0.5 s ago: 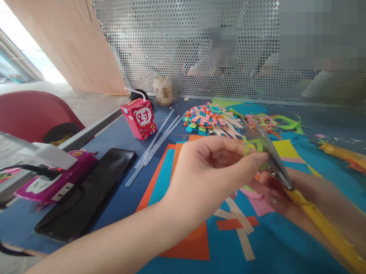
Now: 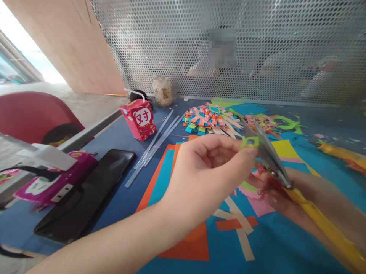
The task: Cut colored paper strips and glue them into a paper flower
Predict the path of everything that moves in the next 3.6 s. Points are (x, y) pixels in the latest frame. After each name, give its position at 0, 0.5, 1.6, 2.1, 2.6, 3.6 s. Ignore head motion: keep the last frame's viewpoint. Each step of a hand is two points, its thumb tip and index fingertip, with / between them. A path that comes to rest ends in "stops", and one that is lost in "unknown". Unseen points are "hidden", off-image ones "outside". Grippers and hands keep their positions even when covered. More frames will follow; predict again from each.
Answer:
yellow and red handled scissors: hidden (288, 186) hidden (285, 166) (342, 158) (351, 166)
small light green paper piece: (250, 142) (248, 141) (242, 138) (246, 143) (260, 170) (268, 172)
left hand: (261, 147)/(259, 159) (258, 147)/(258, 158) (252, 144)/(254, 158) (258, 150)/(253, 159) (259, 176)/(266, 181) (273, 176)/(269, 185)

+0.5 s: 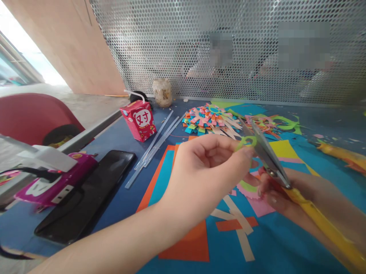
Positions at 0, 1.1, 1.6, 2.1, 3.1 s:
yellow and red handled scissors: (287, 186) hidden (284, 167) (340, 158) (348, 166)
small light green paper piece: (246, 142) (240, 139) (245, 144) (259, 171) (267, 172)
left hand: (257, 148)/(256, 159) (250, 145)/(252, 159) (256, 151)/(252, 159) (258, 177)/(265, 181) (272, 176)/(268, 185)

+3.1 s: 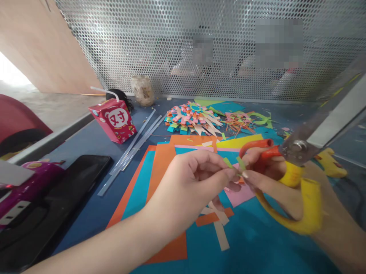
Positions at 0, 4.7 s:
yellow and red handled scissors: (297, 155) (292, 171)
small light green paper piece: (237, 166) (238, 174)
left hand: (239, 169)/(235, 178) (237, 182)/(240, 186)
right hand: (239, 172)/(245, 169) (240, 180)/(245, 187)

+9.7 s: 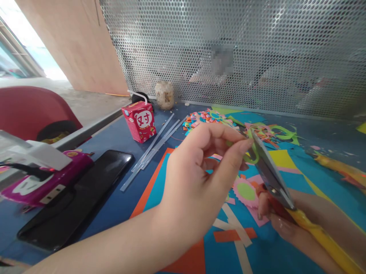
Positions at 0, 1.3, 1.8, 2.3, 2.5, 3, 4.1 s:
yellow and red handled scissors: hidden (286, 206) (286, 205) (286, 205) (286, 205) (287, 203) (286, 197)
small light green paper piece: (251, 150) (248, 146) (249, 145) (250, 145) (250, 144) (251, 148) (252, 141)
left hand: (249, 144)/(244, 147) (247, 147)/(242, 146) (245, 148)/(241, 145) (244, 144)/(242, 145) (243, 145)/(243, 146) (248, 151)/(247, 151) (248, 153)/(243, 154)

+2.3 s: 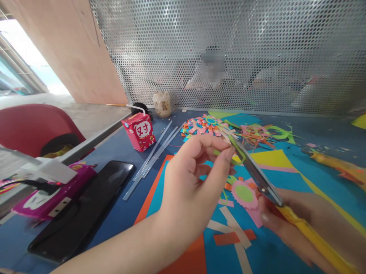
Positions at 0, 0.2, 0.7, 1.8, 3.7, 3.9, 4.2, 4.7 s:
yellow and red handled scissors: (279, 205) (280, 205) (279, 203) (277, 197) hidden (281, 176) (273, 180) (266, 193)
small light green paper piece: (236, 151) (235, 150) (238, 154) (239, 147) (249, 185) (246, 186) (249, 191) (246, 202)
left hand: (231, 150)/(229, 151) (230, 151)/(230, 153) (235, 157)/(234, 157) (236, 158)/(232, 159) (247, 187)/(241, 193) (242, 173)/(238, 173) (249, 193)/(247, 195) (245, 206)/(246, 195)
right hand: (251, 209)/(256, 218) (253, 212)/(261, 222) (254, 204)/(262, 222) (252, 200)/(255, 213) unknown

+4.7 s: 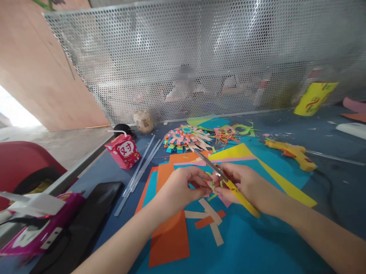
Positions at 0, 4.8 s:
small light green paper piece: (213, 190) (185, 151)
left hand: (212, 193)/(213, 185) (177, 146)/(169, 151)
right hand: (218, 192)/(217, 185) (214, 182)/(215, 191)

